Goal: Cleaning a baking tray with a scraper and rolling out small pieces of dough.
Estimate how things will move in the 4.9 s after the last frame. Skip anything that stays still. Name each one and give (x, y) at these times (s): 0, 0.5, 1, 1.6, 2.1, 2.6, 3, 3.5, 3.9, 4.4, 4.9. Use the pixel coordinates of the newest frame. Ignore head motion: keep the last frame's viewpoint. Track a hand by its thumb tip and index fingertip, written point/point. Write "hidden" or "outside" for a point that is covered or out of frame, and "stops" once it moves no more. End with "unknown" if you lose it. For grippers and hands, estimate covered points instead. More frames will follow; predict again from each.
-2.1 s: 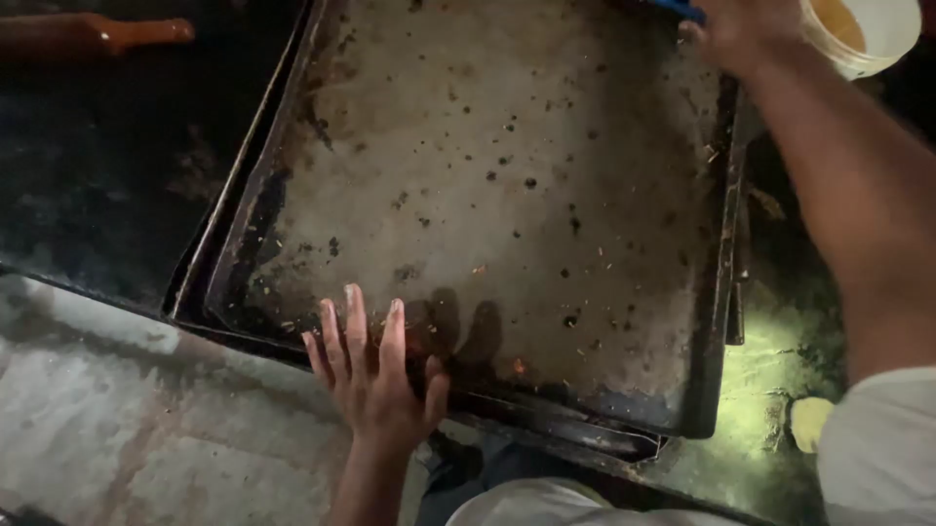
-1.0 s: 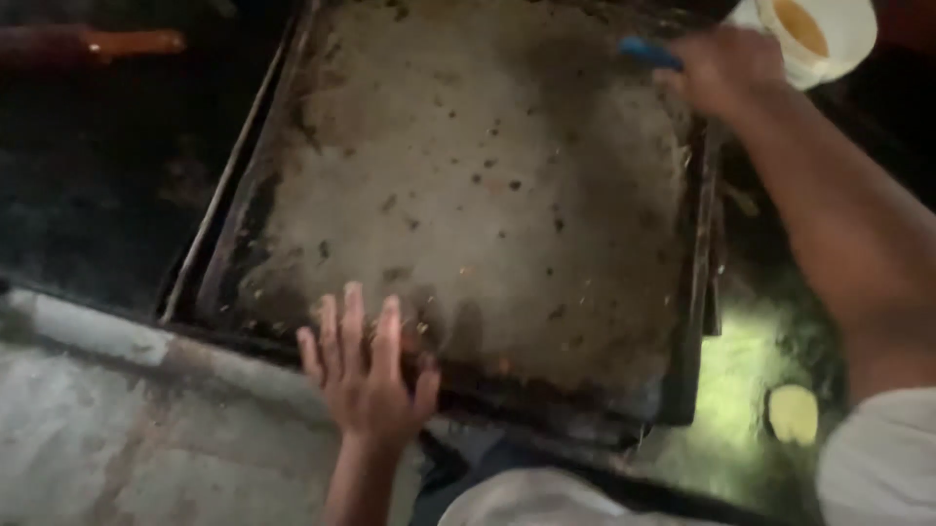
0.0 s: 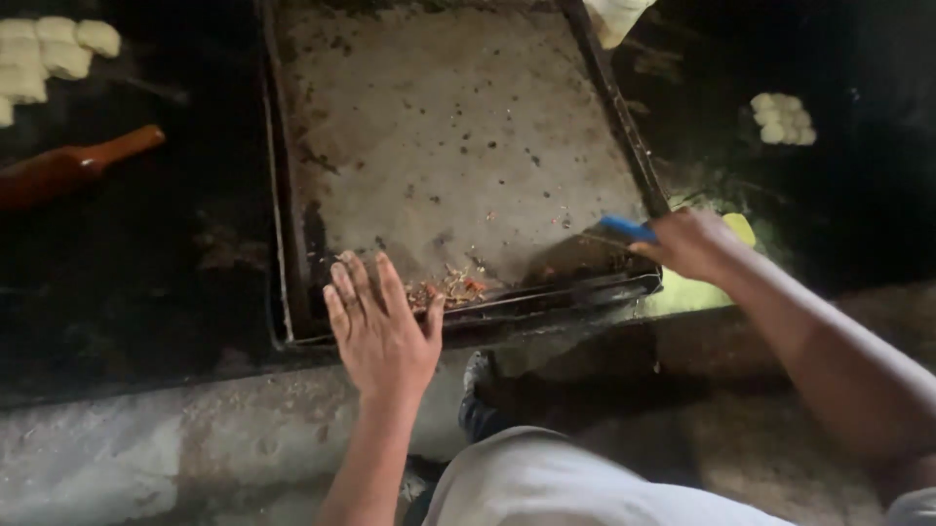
blue-handled metal scraper: (623, 237) (478, 228) (407, 216) (392, 172) (478, 41) (516, 37) outside (297, 17) outside (345, 193) (484, 16)
left hand: (438, 295)/(378, 254) (429, 301)/(377, 258) (421, 298)/(355, 255) (409, 292)/(357, 249) (416, 287)/(367, 250) (409, 296)/(358, 251) (414, 285)/(374, 241) (411, 288)/(362, 245) (418, 282)/(365, 243) stops
right hand: (638, 242)/(667, 244) (508, 241)/(504, 212) (432, 230)/(433, 211) (424, 183)/(429, 170) (475, 57)/(475, 36) (522, 59)/(522, 41) outside (323, 26)/(339, 39) (456, 19)/(466, 12) (384, 167)/(378, 167) (502, 1)/outside

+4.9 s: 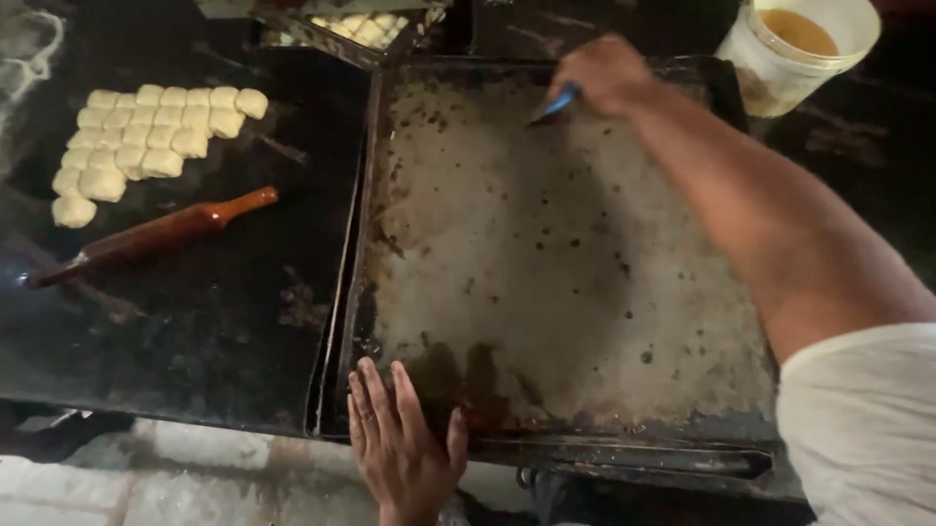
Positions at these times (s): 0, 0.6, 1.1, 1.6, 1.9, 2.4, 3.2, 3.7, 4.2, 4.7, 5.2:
blue-handled metal scraper: (556, 104) (689, 245) (739, 289) (505, 324) (671, 189) (667, 50) (371, 231) (719, 319) (455, 318) (493, 317) (652, 316)
square metal baking tray: (556, 241) (556, 241) (556, 241) (556, 241) (556, 241) (556, 241) (556, 241) (556, 241) (556, 241) (556, 241) (507, 237)
left hand: (448, 402)/(392, 363) (448, 396)/(392, 354) (451, 408)/(401, 365) (449, 418)/(388, 372) (447, 420)/(391, 375) (450, 413)/(405, 367) (443, 414)/(380, 369) (433, 421)/(369, 381) (388, 483)/(327, 412) (428, 480)/(408, 444) (531, 398)/(535, 390)
right hand: (576, 88)/(560, 86) (723, 264)/(698, 242) (764, 313)/(763, 299) (534, 344)/(540, 337) (678, 188)/(679, 187) (660, 98)/(685, 58) (402, 253)/(401, 220) (719, 339)/(715, 289) (478, 347)/(488, 339) (503, 326)/(512, 317) (664, 321)/(665, 310)

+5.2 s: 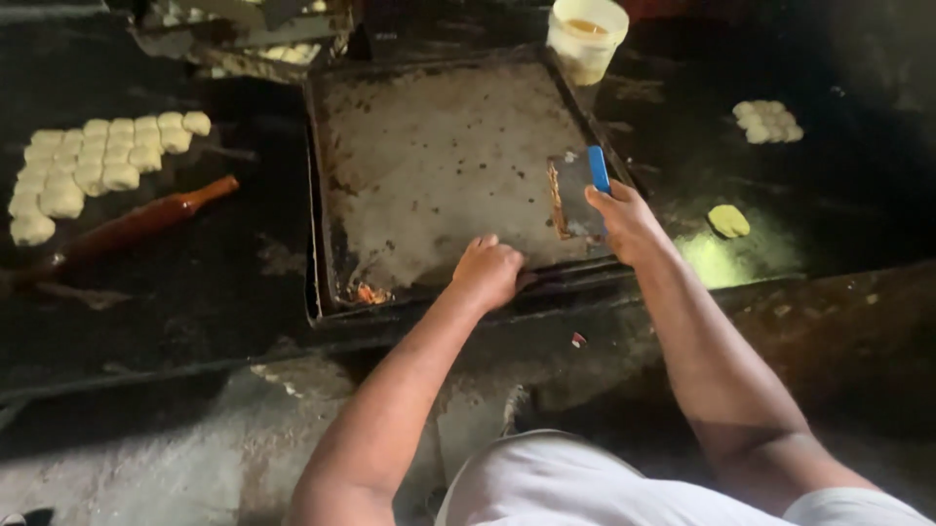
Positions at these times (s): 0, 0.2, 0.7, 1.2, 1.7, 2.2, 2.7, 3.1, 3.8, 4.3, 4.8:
blue-handled metal scraper: (579, 194) (589, 189) (592, 160) (572, 249) (581, 276) (566, 317) (617, 265) (605, 298) (582, 317) (608, 265) (606, 323)
square metal baking tray: (461, 172) (457, 177) (456, 177) (477, 175) (479, 178) (480, 186) (479, 174) (468, 176) (460, 180) stops
left hand: (510, 278)/(511, 273) (505, 277)/(509, 276) (511, 274)/(505, 272) (490, 257)/(474, 244) (477, 260)/(458, 239) (460, 257)/(434, 236) (478, 259)/(457, 235) (494, 268)/(481, 237) (489, 269)/(473, 243) (496, 268)/(478, 243) (502, 266)/(485, 241)
right hand: (587, 189)/(588, 191) (598, 184)/(600, 183) (605, 158)/(607, 161) (601, 256)/(586, 237) (601, 278)/(578, 267) (594, 321)/(574, 314) (615, 271)/(616, 270) (607, 302)/(603, 307) (594, 302)/(583, 281) (606, 256)/(602, 266) (614, 319)/(617, 325)

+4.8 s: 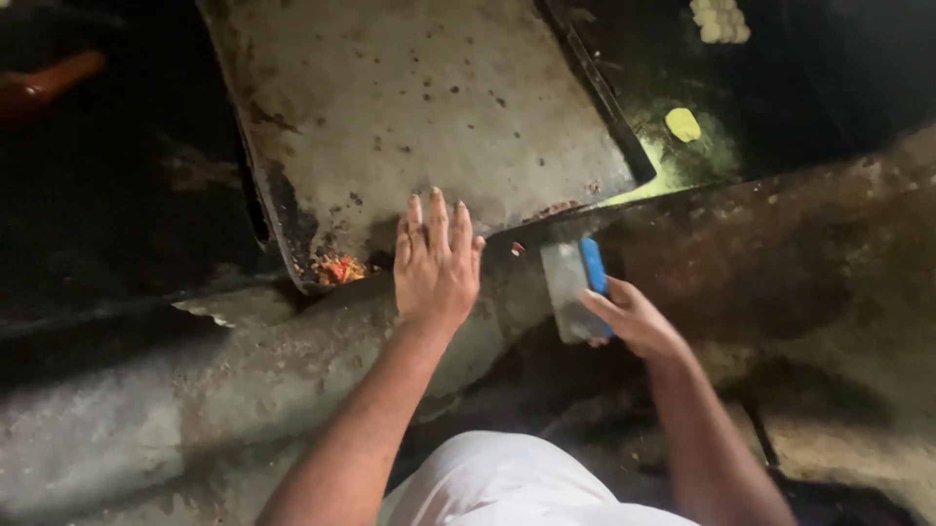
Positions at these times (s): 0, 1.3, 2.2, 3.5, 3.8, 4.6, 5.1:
blue-handled metal scraper: (575, 289) (616, 205) (636, 124) (298, 428) (348, 361) (694, 31) (737, 133)
square metal baking tray: (417, 110) (423, 122) (328, 112) outside outside (310, 249) (218, 80)
left hand: (480, 238)/(459, 203) (481, 245)/(444, 201) (495, 194)/(450, 203) outside outside (492, 431)/(441, 441) (395, 199)/(352, 237)
right hand: (586, 289)/(584, 290) (643, 224)/(635, 185) (658, 116)/(641, 95) (300, 416)/(307, 400) (358, 350)/(333, 336) (701, 49)/(697, 21) (735, 138)/(736, 134)

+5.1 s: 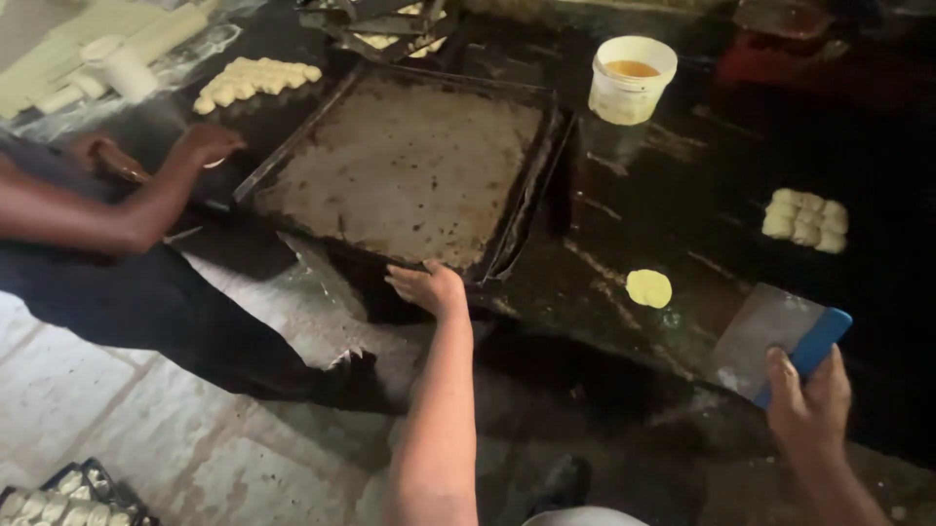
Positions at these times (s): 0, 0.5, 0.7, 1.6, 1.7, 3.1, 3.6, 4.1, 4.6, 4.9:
blue-handled metal scraper: (778, 345) (813, 324) (810, 356) (931, 448) stops
square metal baking tray: (402, 164) (389, 155) (378, 160) (426, 191) stops
dark wooden rolling pin: (563, 183) (563, 183) (563, 183) (563, 183) (563, 183) (563, 183) (563, 183) (563, 183) (599, 199) (599, 243)
small dough piece: (777, 228) (777, 228) (777, 228) (777, 228) (777, 228) (777, 228) (777, 228) (777, 228) (796, 257) (719, 341)
left hand: (427, 256)/(387, 264) (410, 261)/(355, 266) (400, 274)/(346, 284) (516, 251)/(497, 209) (510, 246)/(496, 205) (447, 256)/(424, 225) (561, 288)/(559, 254) (635, 252)/(629, 218) (583, 259)/(593, 215) (585, 297)/(584, 253)
right hand: (776, 350)/(788, 349) (816, 332)/(826, 325) (818, 362)/(827, 347) outside outside (603, 275)/(607, 261) (857, 496)/(833, 520) (726, 405)/(743, 374) (781, 289)/(784, 252) (699, 366)/(716, 317)

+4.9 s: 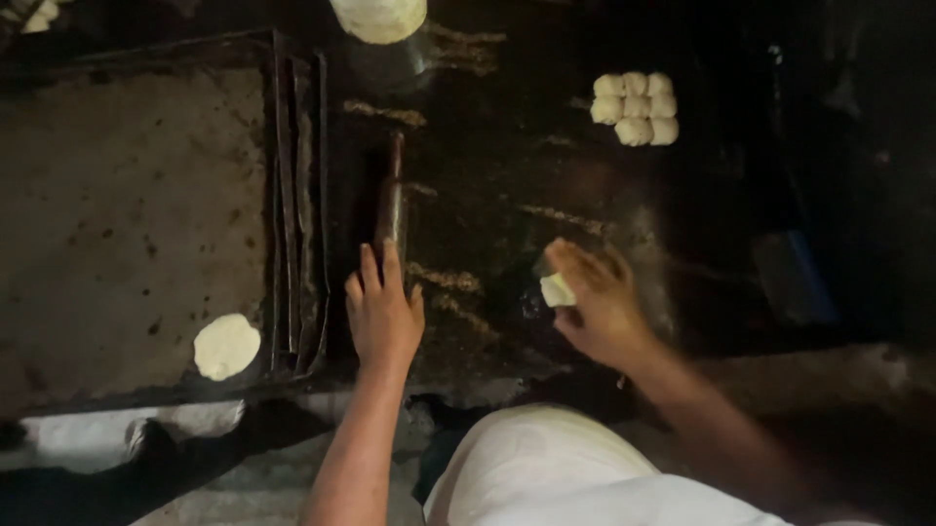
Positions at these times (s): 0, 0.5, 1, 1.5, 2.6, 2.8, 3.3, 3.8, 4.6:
dark wooden rolling pin: (390, 219) (467, 247) (525, 291) (493, 364) (472, 356) (466, 352) (482, 275) (491, 238) (551, 308)
small dough piece: (557, 289) (543, 293) (543, 293) (567, 301) (241, 290) stops
small dough piece: (605, 110) (605, 110) (605, 110) (605, 110) (605, 110) (605, 110) (644, 84) (570, 279) (576, 264)
left hand: (410, 288)/(380, 241) (438, 301)/(415, 254) (498, 310)/(480, 260) (463, 382)/(470, 334) (453, 359)/(466, 335) (449, 375)/(450, 332) (469, 310)/(442, 277) (473, 277)/(442, 246) (529, 332)/(528, 283)
right hand: (555, 310)/(551, 249) (598, 291)/(601, 247) (624, 243)/(622, 240) (608, 297)/(598, 284) (309, 240)/(316, 222) (479, 206)/(480, 170) (648, 113)/(639, 74) (561, 324)/(568, 262) (608, 266)/(600, 235)

